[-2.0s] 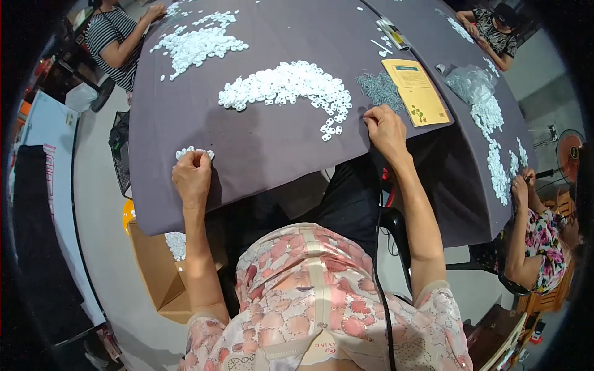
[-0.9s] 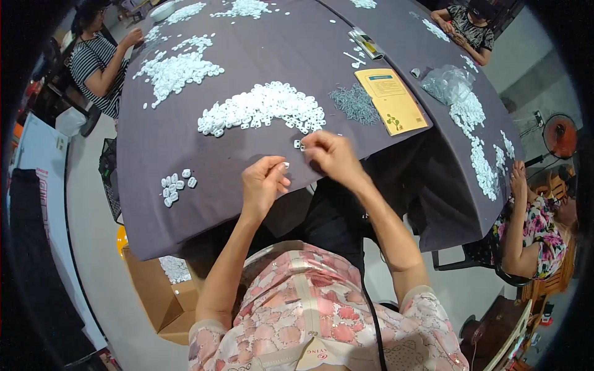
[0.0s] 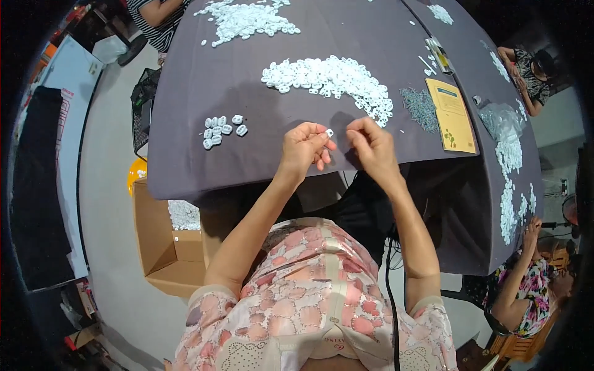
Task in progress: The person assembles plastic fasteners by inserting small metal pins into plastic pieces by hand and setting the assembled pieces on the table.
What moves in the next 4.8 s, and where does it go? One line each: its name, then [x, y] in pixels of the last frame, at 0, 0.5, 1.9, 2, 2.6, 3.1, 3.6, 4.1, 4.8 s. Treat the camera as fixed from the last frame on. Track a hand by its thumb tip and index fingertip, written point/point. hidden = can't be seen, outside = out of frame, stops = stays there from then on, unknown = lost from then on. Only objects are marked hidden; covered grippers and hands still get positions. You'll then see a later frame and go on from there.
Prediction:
white plastic fastener half: [329, 133] [328, 140] [320, 145] [319, 145] [314, 140] [300, 130] [300, 127] [303, 130] [310, 129]
small metal pin: hidden hidden [322, 147] [321, 147] [316, 139] [303, 125] [301, 122] [303, 124] [311, 123]
left hand: [326, 133]/[328, 133] [328, 143]/[331, 137] [318, 142]/[321, 146] [317, 143]/[321, 146] [310, 135]/[314, 136] [294, 128]/[300, 129] [292, 125]/[298, 125] [295, 128]/[301, 127] [303, 126]/[306, 126]
right hand: [354, 131]/[353, 130] [334, 134]/[332, 138] [329, 143]/[321, 137] [328, 145]/[320, 137] [322, 136]/[317, 126] [299, 91]/[295, 86] [281, 97]/[287, 89] [287, 95]/[284, 90] [333, 122]/[331, 119]

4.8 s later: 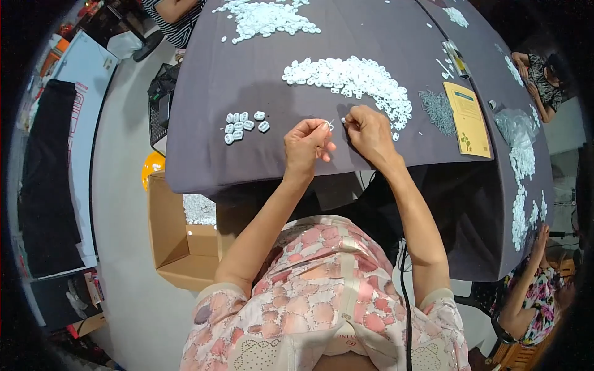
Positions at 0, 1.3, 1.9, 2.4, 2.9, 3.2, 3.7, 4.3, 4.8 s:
white plastic fastener piece: [344, 120] [328, 124] [330, 127] [330, 124] [332, 128] [336, 126] [342, 132] hidden hidden
left hand: [325, 124]/[327, 125] [326, 127]/[329, 130] [324, 130]/[327, 128] [324, 127]/[326, 127] [326, 130]/[328, 130] [328, 130]/[329, 128] [336, 133]/[334, 130] stops
right hand: [353, 121]/[351, 118] [335, 126]/[333, 121] [332, 130]/[329, 124] [336, 127]/[332, 120] [336, 131]/[332, 123] [339, 131]/[337, 124] [346, 134]/[344, 128] [342, 134]/[340, 129] [342, 135]/[340, 133]

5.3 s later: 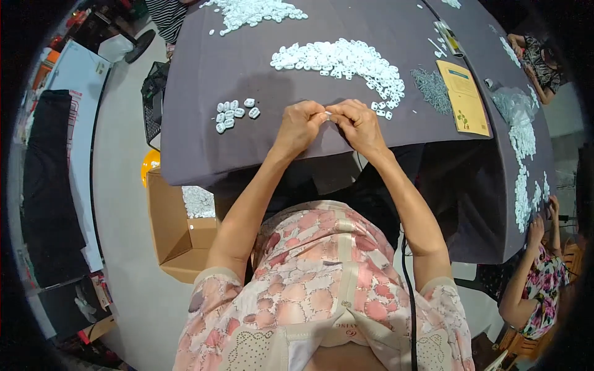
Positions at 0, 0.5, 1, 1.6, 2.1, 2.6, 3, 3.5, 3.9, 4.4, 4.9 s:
white plastic fastener piece: [328, 114] [330, 116] [328, 118] [326, 112] [322, 114] [271, 117] stops
small metal pin: hidden hidden hidden hidden hidden hidden [416, 92] [404, 108] [401, 93] hidden hidden
left hand: [324, 114]/[323, 113] [322, 113]/[322, 117] [322, 114]/[321, 117] [321, 111]/[320, 116] [317, 114]/[316, 118] [261, 114]/[257, 117] [352, 105]/[351, 105] [401, 104]/[399, 111] [385, 99]/[386, 106] [362, 96]/[365, 104] [333, 73]/[332, 70]
right hand: [333, 117]/[330, 108] [330, 120]/[328, 109] [333, 123]/[328, 112] [415, 85]/[417, 86] [422, 89]/[422, 87] [422, 92]/[418, 90] [418, 96]/[418, 89] [409, 110]/[408, 101] [408, 98]/[409, 91] [372, 99]/[370, 101] [376, 107]/[374, 104]

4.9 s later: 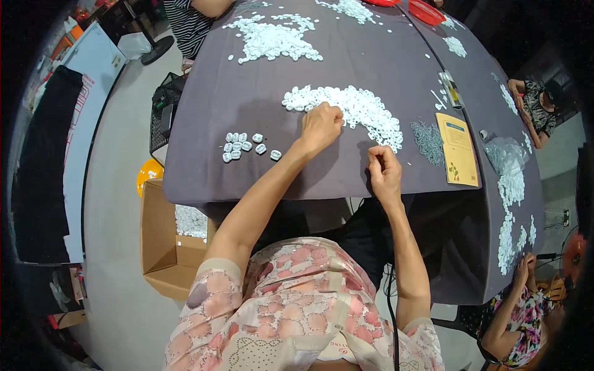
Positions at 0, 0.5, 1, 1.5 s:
left hand: [339, 119]/[339, 117] [328, 148]/[327, 141] [333, 122]/[330, 118] [328, 133]/[324, 127]
right hand: [374, 157]/[373, 154] [373, 161]/[369, 152] [358, 161]/[352, 154] [366, 147]/[363, 143]

